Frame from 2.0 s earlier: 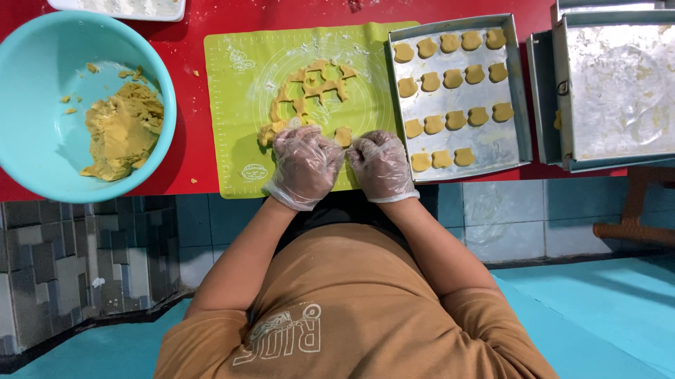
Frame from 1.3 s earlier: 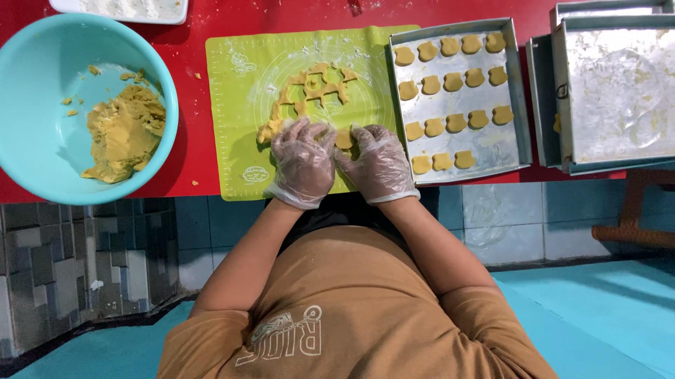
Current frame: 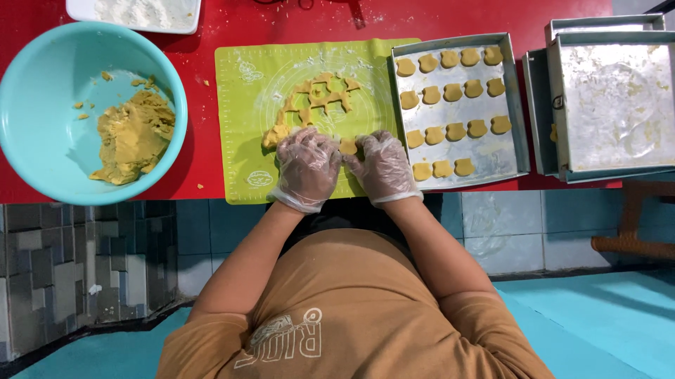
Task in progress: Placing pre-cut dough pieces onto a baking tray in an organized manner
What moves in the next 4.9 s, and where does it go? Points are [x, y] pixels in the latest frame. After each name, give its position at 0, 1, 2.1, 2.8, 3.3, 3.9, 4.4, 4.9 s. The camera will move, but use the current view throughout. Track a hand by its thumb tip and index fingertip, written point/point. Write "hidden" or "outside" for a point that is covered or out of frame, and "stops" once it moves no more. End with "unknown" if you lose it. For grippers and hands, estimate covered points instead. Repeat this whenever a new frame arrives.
bear-shaped dough piece: [348, 146] [349, 146] [345, 147] [343, 153] [342, 151] [342, 150] [349, 159] [346, 166]
small metal cookie cutter: [348, 148] [349, 148] [345, 150] [343, 154] [341, 153] [345, 154] [347, 160] [345, 167]
left hand: [340, 156]/[333, 152] [343, 169]/[329, 167] [319, 153]/[319, 147] [318, 151]/[316, 144] [329, 154]/[324, 143] [338, 152]/[339, 142] [338, 153]/[337, 146] [340, 155]/[336, 156]
right hand: [347, 158]/[357, 142] [355, 159]/[358, 148] [351, 153]/[349, 143] [343, 154]/[344, 143] [349, 156]/[342, 148] [336, 163]/[332, 140] [336, 169]/[345, 146] [334, 181]/[343, 151]

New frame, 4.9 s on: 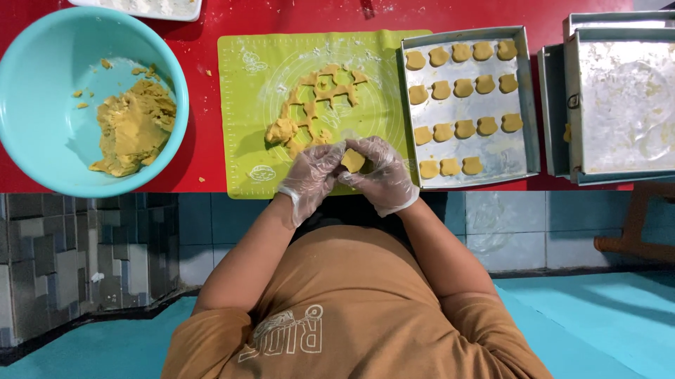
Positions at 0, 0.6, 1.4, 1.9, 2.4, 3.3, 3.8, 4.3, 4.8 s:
bear-shaped dough piece: [352, 160] [356, 160] [350, 161] [350, 160] [352, 159] [355, 158] [506, 154] [494, 161] [493, 162]
left hand: [345, 148]/[341, 149] [347, 151]/[345, 151] [325, 143]/[341, 147] [337, 150]/[344, 147] [342, 151]/[345, 149] [342, 148]/[343, 148] [337, 153]/[343, 155] stops
right hand: [339, 175]/[350, 144] [339, 172]/[349, 142] [342, 169]/[346, 147] [341, 166]/[347, 146] [345, 170]/[349, 145] [343, 166]/[352, 142] [497, 159]/[497, 137] [501, 160]/[495, 152] [496, 164]/[491, 152]

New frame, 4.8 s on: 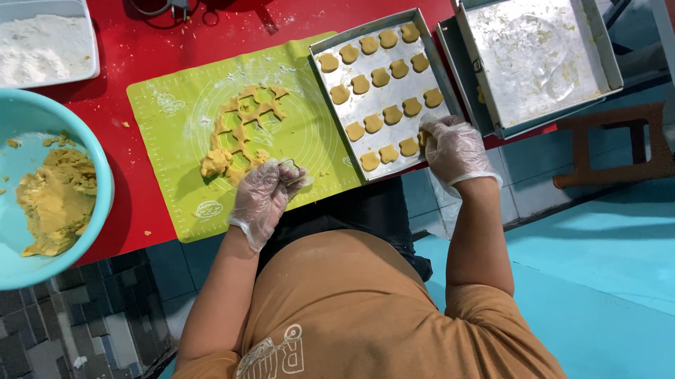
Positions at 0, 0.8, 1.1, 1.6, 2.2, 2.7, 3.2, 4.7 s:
small metal cookie cutter: [292, 171] [281, 174] hidden hidden hidden hidden [271, 164] [271, 164]
lump of dough scraps: [216, 162] [216, 162] [216, 162] [210, 161] stops
left hand: [279, 170]/[283, 171] [289, 167]/[293, 175] [243, 168]/[247, 164] [224, 165]/[211, 149] [218, 159]/[201, 144] [219, 160]/[201, 144] [220, 160]/[202, 145] [212, 160]/[201, 145]
right hand: [429, 139]/[422, 129] [298, 193]/[287, 171] [291, 168]/[279, 148] [273, 174]/[260, 150] [259, 177]/[249, 164] [252, 164]/[254, 168] [256, 140]/[252, 138] [327, 152]/[319, 158]

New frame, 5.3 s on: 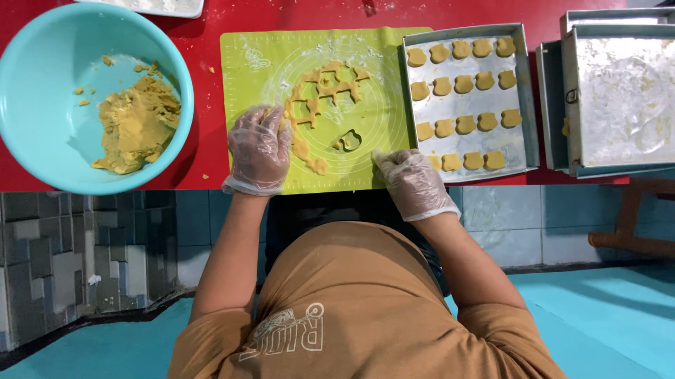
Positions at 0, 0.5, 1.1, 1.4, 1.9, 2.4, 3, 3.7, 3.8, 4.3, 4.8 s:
small dough scrap: hidden hidden hidden [372, 121] [362, 135] hidden hidden hidden hidden hidden hidden
right hand: [383, 172]/[378, 163] [338, 148]/[339, 142] [331, 143]/[326, 141] [378, 112]/[371, 98] [364, 125]/[364, 118] [350, 143]/[345, 136] [346, 158]/[343, 138] [341, 161]/[346, 131] [342, 159]/[346, 132] [342, 146]/[339, 127] [343, 147]/[336, 131]

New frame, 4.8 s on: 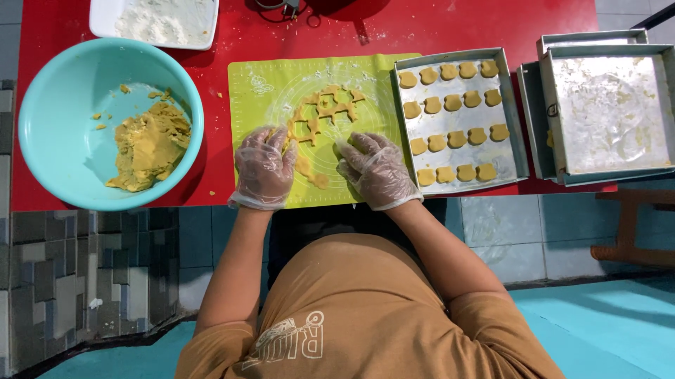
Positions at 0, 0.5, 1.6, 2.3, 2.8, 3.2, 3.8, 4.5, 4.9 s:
right hand: [342, 162]/[335, 147] [345, 166]/[345, 141] [347, 169]/[348, 145] [344, 168]/[343, 146] [343, 172]/[338, 160] [345, 165]/[345, 150] [342, 172]/[338, 155] [339, 165]/[344, 141] [335, 168]/[351, 148]

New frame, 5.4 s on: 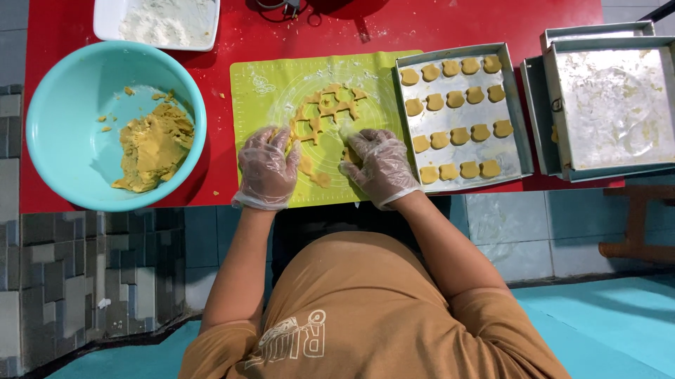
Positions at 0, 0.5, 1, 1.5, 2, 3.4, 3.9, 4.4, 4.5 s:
right hand: [341, 168]/[348, 143] [345, 162]/[340, 150] [344, 166]/[343, 142] [343, 166]/[349, 149] [337, 180]/[347, 151] [350, 168]/[342, 151] [344, 168]/[342, 166] [353, 169]/[349, 158] [356, 173]/[350, 155]

